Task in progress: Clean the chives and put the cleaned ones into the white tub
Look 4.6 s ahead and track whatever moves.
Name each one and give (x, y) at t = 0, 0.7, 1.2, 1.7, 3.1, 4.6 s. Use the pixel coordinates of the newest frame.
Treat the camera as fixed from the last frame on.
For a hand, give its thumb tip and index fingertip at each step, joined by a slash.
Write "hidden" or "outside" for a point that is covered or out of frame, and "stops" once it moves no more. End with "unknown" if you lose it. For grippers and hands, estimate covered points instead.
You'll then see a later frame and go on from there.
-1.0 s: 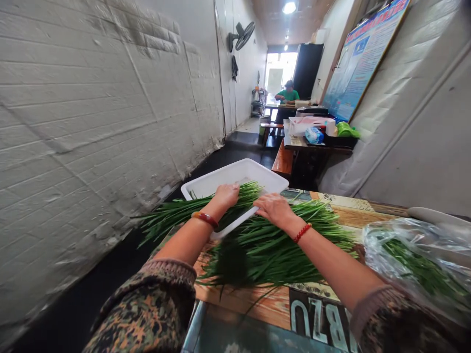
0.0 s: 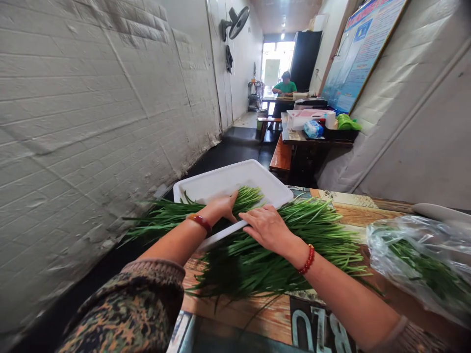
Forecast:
bunch of green chives: (196, 203) (199, 189) (226, 194) (224, 197) (228, 204) (228, 204)
right hand: (244, 230)/(240, 217) (245, 232)/(239, 215) (246, 234)/(239, 215) (243, 237)/(238, 217) (360, 247)/(349, 245) (389, 254)/(371, 253)

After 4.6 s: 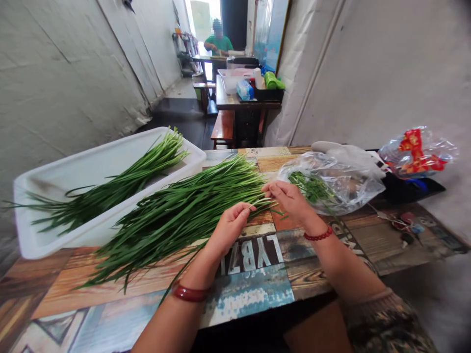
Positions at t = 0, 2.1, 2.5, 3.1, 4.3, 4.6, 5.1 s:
left hand: (254, 209)/(256, 212) (243, 203)/(246, 208) (244, 203)/(246, 208) (242, 203)/(248, 205) (240, 202)/(242, 205) (249, 208)/(254, 208) (238, 203)/(239, 210)
right hand: (270, 189)/(263, 193) (263, 207)/(261, 207) (265, 207)/(261, 205) (264, 204)/(262, 207) (268, 200)/(267, 201) (268, 201)/(265, 205) (271, 197)/(266, 198)

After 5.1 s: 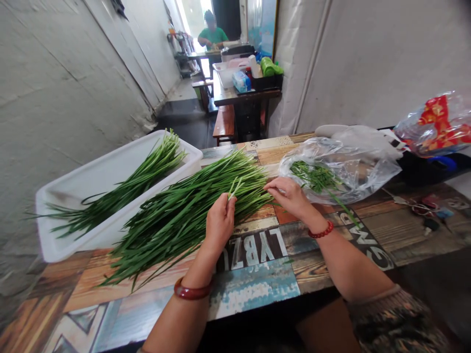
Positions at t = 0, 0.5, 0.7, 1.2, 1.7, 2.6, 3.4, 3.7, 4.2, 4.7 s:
left hand: (234, 199)/(237, 206) (235, 199)/(239, 202) (247, 206)/(252, 203) (236, 202)/(240, 200) (242, 201)/(249, 199) (243, 202)/(244, 204) (250, 206)/(249, 214) (245, 203)/(246, 214) (240, 204)/(243, 207) (243, 207)/(242, 213)
right hand: (270, 190)/(265, 191) (267, 193)/(268, 197) (262, 200)/(264, 203) (268, 193)/(264, 193) (266, 195)/(266, 198) (267, 195)/(267, 199) (268, 189)/(262, 195) (263, 200)/(259, 199) (264, 196)/(264, 198) (300, 173)/(299, 166)

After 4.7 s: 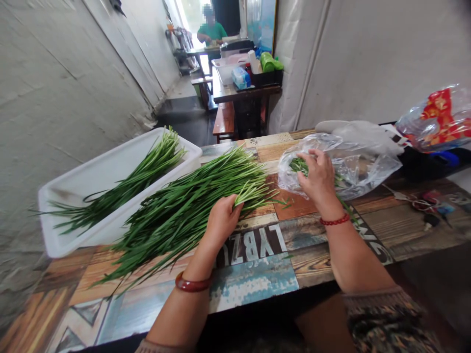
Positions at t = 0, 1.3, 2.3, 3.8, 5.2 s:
left hand: (242, 203)/(241, 210) (242, 202)/(243, 206) (237, 201)/(237, 208) (240, 196)/(242, 202) (245, 203)/(249, 198)
right hand: (299, 169)/(298, 163) (271, 201)/(272, 202) (269, 193)/(270, 193) (293, 167)/(296, 175) (264, 190)/(258, 189)

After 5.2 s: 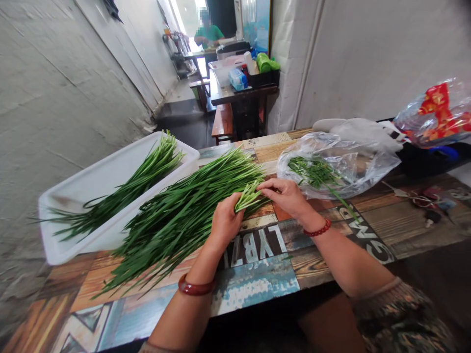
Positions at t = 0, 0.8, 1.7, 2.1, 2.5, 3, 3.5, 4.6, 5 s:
right hand: (262, 191)/(256, 190) (265, 195)/(262, 195) (270, 186)/(266, 190) (270, 193)/(269, 195) (262, 194)/(261, 197) (270, 182)/(269, 187) (278, 202)/(278, 205) (260, 210)/(258, 210) (262, 201)/(260, 203)

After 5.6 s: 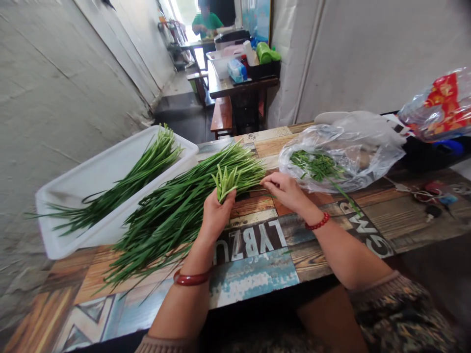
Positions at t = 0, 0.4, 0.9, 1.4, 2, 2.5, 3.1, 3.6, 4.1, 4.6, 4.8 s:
bunch of green chives: (206, 218) (207, 219) (210, 220) (207, 220) (201, 211) (202, 219) (226, 222) (213, 262) (214, 257) (199, 237) (201, 237)
left hand: (235, 192)/(235, 197) (239, 194)/(240, 194) (243, 199)/(246, 195) (244, 202)/(245, 203) (222, 195)/(225, 206) (160, 143)/(165, 157) (199, 173)/(201, 183) (187, 234)/(207, 199) (175, 214)/(173, 222) (164, 215)/(161, 223) (168, 213)/(167, 222)
right hand: (265, 183)/(260, 186) (264, 189)/(264, 191) (261, 187)/(258, 191) (259, 186)/(251, 172) (233, 207)/(225, 187) (253, 190)/(247, 182) (214, 248)/(224, 190) (194, 285)/(215, 269) (223, 230)/(214, 272) (270, 217)/(258, 232) (277, 222)/(268, 217)

